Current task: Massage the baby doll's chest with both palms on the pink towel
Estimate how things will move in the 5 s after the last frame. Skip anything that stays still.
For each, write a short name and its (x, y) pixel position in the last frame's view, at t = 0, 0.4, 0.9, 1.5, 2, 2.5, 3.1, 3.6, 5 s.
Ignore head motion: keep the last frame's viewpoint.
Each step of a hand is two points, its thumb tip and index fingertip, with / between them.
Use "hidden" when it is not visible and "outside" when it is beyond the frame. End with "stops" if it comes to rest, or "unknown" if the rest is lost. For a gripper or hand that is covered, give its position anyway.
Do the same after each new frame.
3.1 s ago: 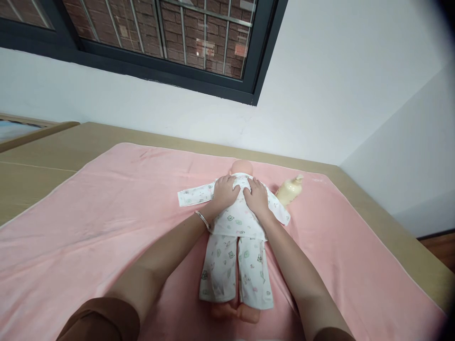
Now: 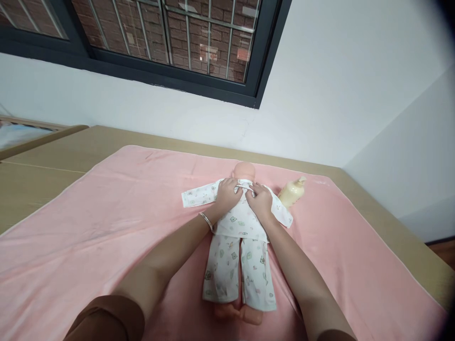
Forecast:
left hand: (239, 188)/(240, 188) (238, 188)/(239, 187) (238, 187)/(239, 184) (238, 187)/(238, 185) (238, 187)/(239, 184) (238, 187)/(238, 184) (238, 187)/(234, 176) (237, 186)/(235, 176) (238, 185)/(238, 178)
right hand: (250, 191)/(247, 186) (251, 190)/(249, 187) (249, 189)/(249, 185) (249, 189)/(249, 183) (249, 189)/(249, 181) (249, 189)/(250, 181) (244, 193)/(244, 179) (245, 192)/(245, 179) (241, 194)/(238, 181)

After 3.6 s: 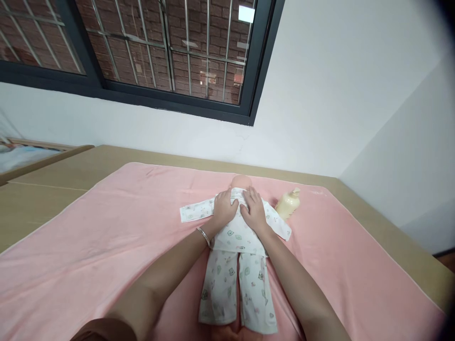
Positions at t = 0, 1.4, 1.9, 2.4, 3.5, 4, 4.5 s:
left hand: (235, 199)/(232, 189) (235, 198)/(236, 191) (269, 187)/(272, 187) unknown
right hand: (242, 205)/(241, 192) (238, 207)/(235, 194) (287, 188)/(284, 173) (287, 195)/(282, 185) (243, 220)/(254, 191) (236, 265)/(233, 229) (241, 255)/(233, 226)

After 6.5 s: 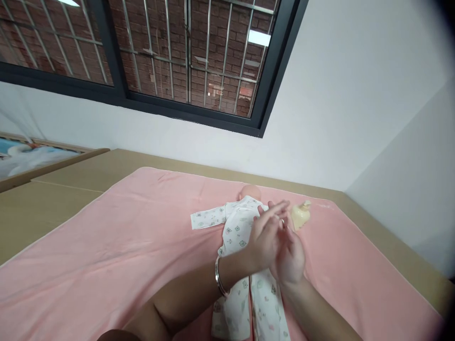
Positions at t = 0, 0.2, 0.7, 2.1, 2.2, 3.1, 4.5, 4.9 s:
left hand: (280, 212)/(285, 204) (255, 192)/(258, 187) (245, 200)/(249, 200) (249, 205)/(251, 202) (251, 205)/(252, 203) (249, 209)/(248, 201) (249, 209)/(247, 208) (249, 209)/(251, 204)
right hand: (288, 225)/(282, 201) (286, 215)/(289, 195) (250, 217)/(242, 208) (249, 219)/(243, 208) (248, 222)/(239, 213) (256, 212)/(256, 202) (258, 213)/(256, 211) (258, 214)/(253, 202)

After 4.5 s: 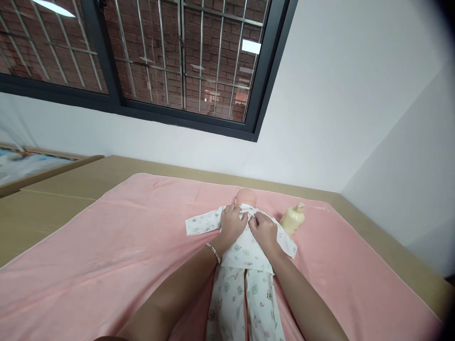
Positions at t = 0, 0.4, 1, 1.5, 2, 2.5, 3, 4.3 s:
right hand: (254, 217)/(252, 214) (253, 218)/(248, 206) (253, 218)/(249, 206) (253, 217)/(249, 205) (253, 217)/(249, 211) (253, 216)/(252, 205) stops

